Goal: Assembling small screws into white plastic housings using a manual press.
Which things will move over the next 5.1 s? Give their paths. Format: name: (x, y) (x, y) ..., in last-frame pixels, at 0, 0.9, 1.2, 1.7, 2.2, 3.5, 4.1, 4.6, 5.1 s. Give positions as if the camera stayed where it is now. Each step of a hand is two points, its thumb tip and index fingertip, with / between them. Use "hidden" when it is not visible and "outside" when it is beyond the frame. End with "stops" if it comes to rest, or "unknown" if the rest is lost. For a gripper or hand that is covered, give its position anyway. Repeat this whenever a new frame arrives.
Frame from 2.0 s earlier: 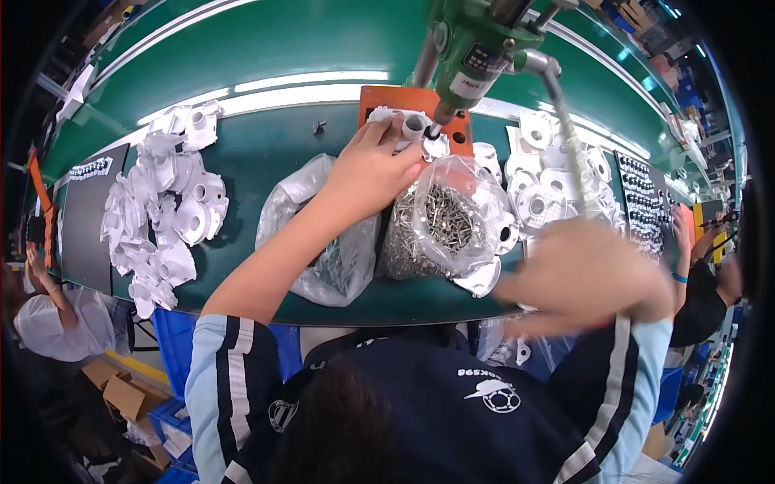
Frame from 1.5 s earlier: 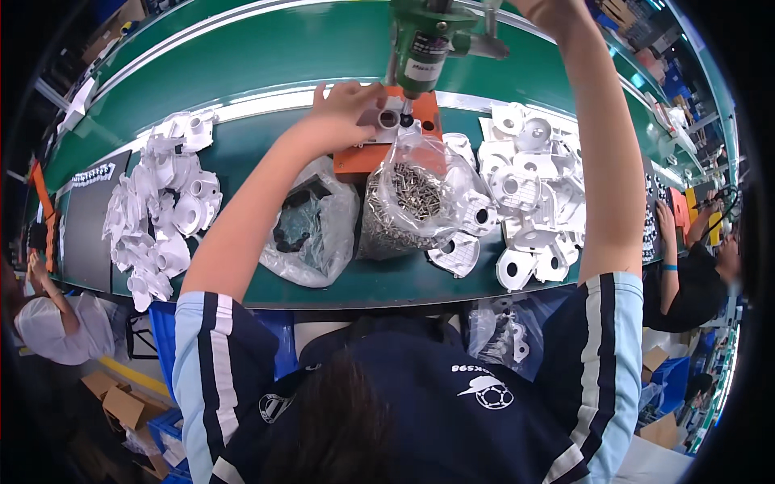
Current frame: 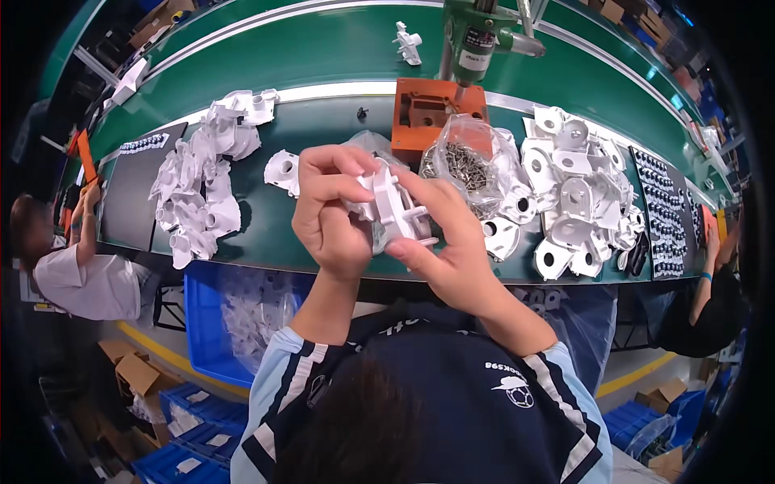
white plastic housing: (390, 206) (372, 136) (439, 105) (433, 105) (447, 110) (430, 110) stops
small metal screw: hidden hidden hidden hidden hidden (494, 148) (500, 144) (512, 143) (524, 143)
left hand: (346, 190)/(366, 194) (368, 161)/(356, 151) (419, 114)/(420, 106) (417, 128)/(420, 116) (435, 121)/(438, 109) (347, 176)/(346, 168) (350, 187)/(348, 171) (342, 198)/(345, 180) (347, 191)/(344, 187)
right hand: (395, 241)/(401, 172) (444, 182)/(460, 128) (460, 168)/(463, 157) (457, 163)/(462, 158) (456, 163)/(462, 158) (498, 151)/(497, 144) (507, 149)/(506, 141) (518, 146)/(518, 139) (529, 145)/(528, 139)

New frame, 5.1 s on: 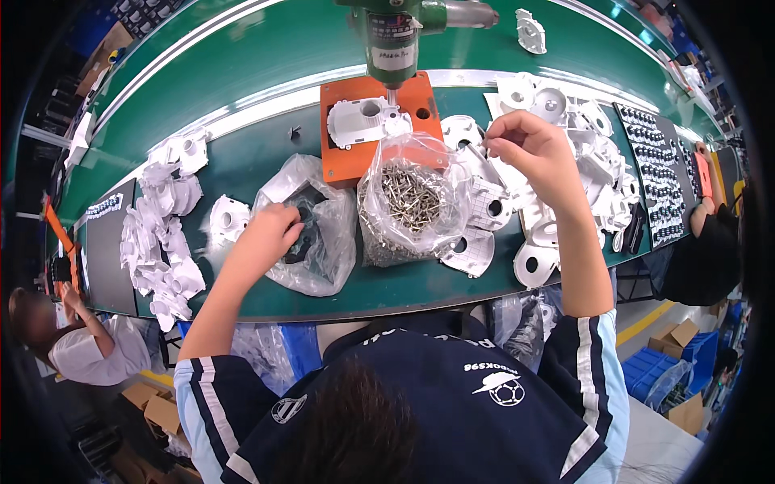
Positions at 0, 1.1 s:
small metal screw: (486, 143) (413, 107)
left hand: (295, 230)/(292, 225) (389, 107)/(394, 94)
right hand: (491, 144)/(489, 136) (422, 102)/(419, 101)

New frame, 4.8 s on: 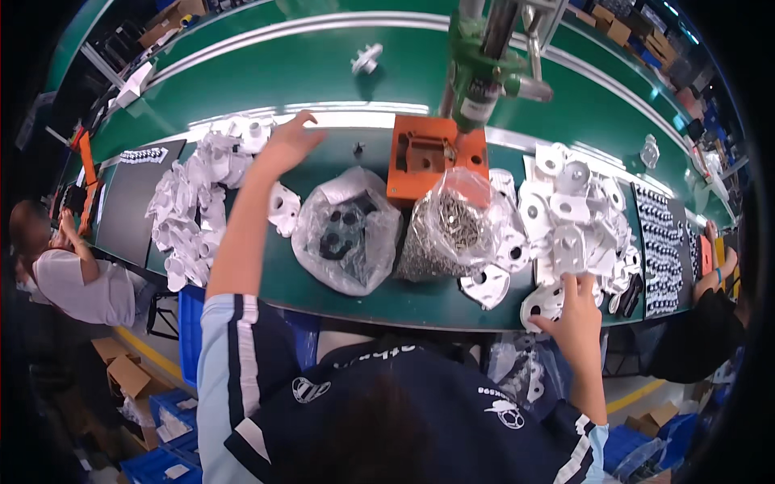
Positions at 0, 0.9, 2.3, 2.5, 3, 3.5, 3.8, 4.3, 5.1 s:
white plastic housing: (541, 309) (453, 292) (424, 146) (426, 152) (430, 153) (422, 152) stops
white plastic housing half: (283, 208) (438, 261) hidden hidden hidden hidden hidden hidden hidden
small metal screw: hidden hidden hidden hidden hidden hidden hidden (506, 176) (484, 141)
left hand: (317, 136)/(306, 124) (430, 270)/(455, 256) (397, 162)/(399, 154) (405, 162)/(409, 154) (425, 178)/(417, 170) (410, 141)/(399, 137) (326, 233)/(326, 223) (352, 187)/(353, 186) (448, 145)/(453, 134)
right hand: (540, 317)/(564, 273) (482, 289)/(475, 229) (446, 231)/(445, 217) (445, 234)/(444, 222) (446, 235)/(445, 223) (446, 223)/(448, 216) (455, 213)/(452, 205) (518, 182)/(508, 176) (492, 150)/(486, 149)

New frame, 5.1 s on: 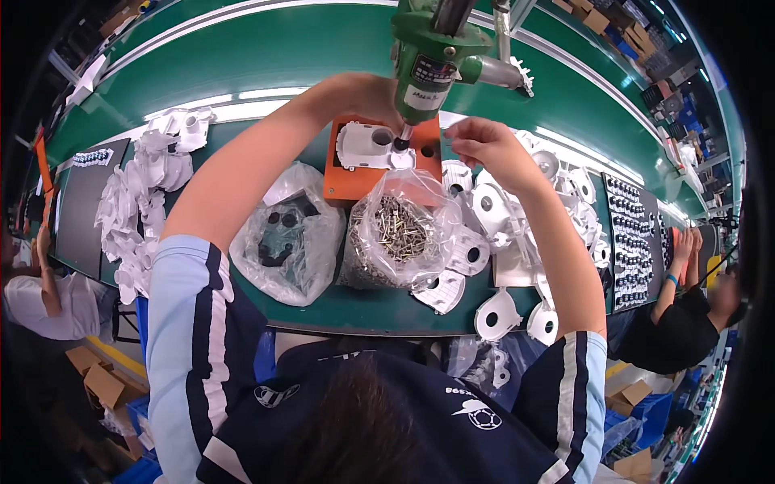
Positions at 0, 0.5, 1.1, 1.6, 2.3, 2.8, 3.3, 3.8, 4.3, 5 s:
white plastic housing: (372, 145) (372, 145) (372, 146) (371, 146) (371, 147) (363, 150) (368, 163) (245, 123) (223, 117) (223, 117)
white plastic housing: (496, 316) (496, 316) (496, 316) (496, 316) (496, 316) (496, 316) (496, 316) (496, 316) (504, 301) (356, 264)
metal press lever: (503, 30) (503, 30) (503, 30) hidden hidden (545, 36) (543, 45) (504, 33) stops
small metal screw: (443, 133) (419, 145) hidden hidden hidden hidden hidden hidden hidden hidden
left hand: (402, 137)/(409, 124) (403, 144)/(414, 135) (349, 171)/(363, 149) (362, 178)/(365, 162) (380, 178)/(381, 165) (364, 170)/(368, 156) (379, 151)/(374, 121) (317, 77)/(297, 44) (161, 132)/(152, 126) (314, 218)/(327, 200)
right hand: (453, 143)/(445, 142) (425, 139)/(421, 110) (410, 139)/(409, 136) (415, 141)/(406, 116) (456, 122)/(454, 100) unknown

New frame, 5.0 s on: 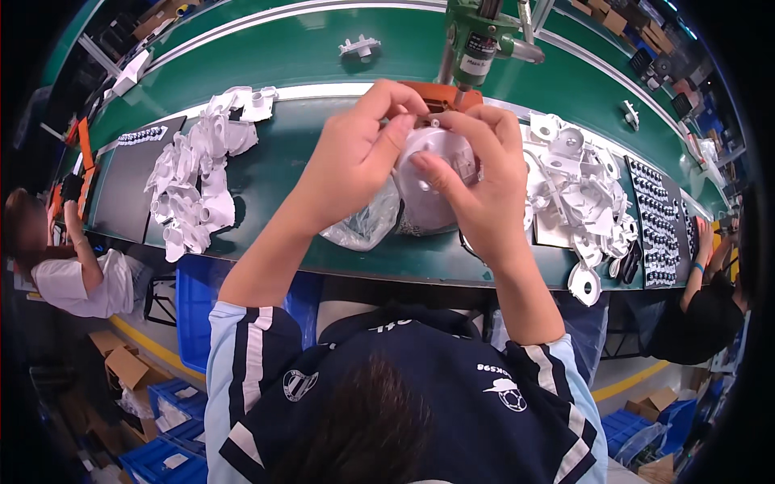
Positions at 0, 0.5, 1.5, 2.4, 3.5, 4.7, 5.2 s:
white plastic housing: (434, 163) (454, 137) (432, 111) (430, 113) (430, 113) (434, 113) (415, 104)
left hand: (406, 119)/(415, 109) (433, 171)/(417, 140) (426, 133)/(430, 121) (369, 156)/(360, 153) (449, 108)/(451, 103) (412, 135)/(428, 118) (422, 127)/(421, 119)
right hand: (435, 148)/(445, 118) (466, 109)/(458, 111) (447, 176)/(450, 163) (463, 160)/(450, 153) (501, 130)/(495, 128) (461, 114)/(454, 100) (503, 19)/(496, 24)

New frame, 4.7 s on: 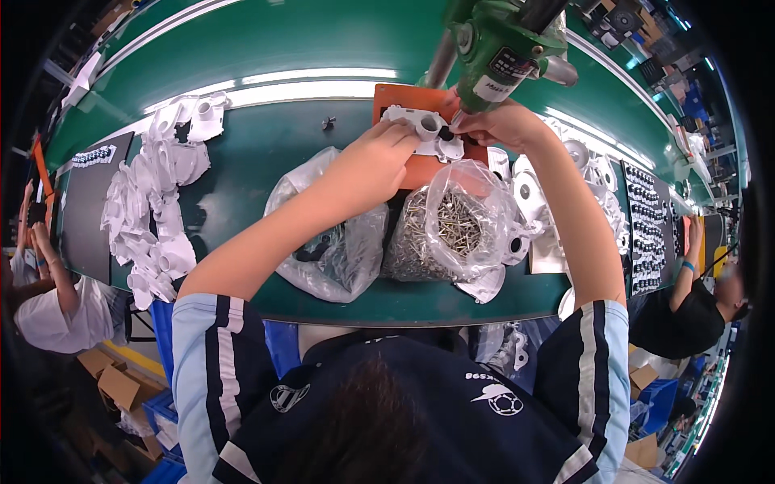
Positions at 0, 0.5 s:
white plastic housing: (423, 131) (398, 117)
left hand: (395, 160)/(415, 137) (407, 146)/(406, 136)
right hand: (454, 128)/(445, 108) (504, 5)/(494, 9)

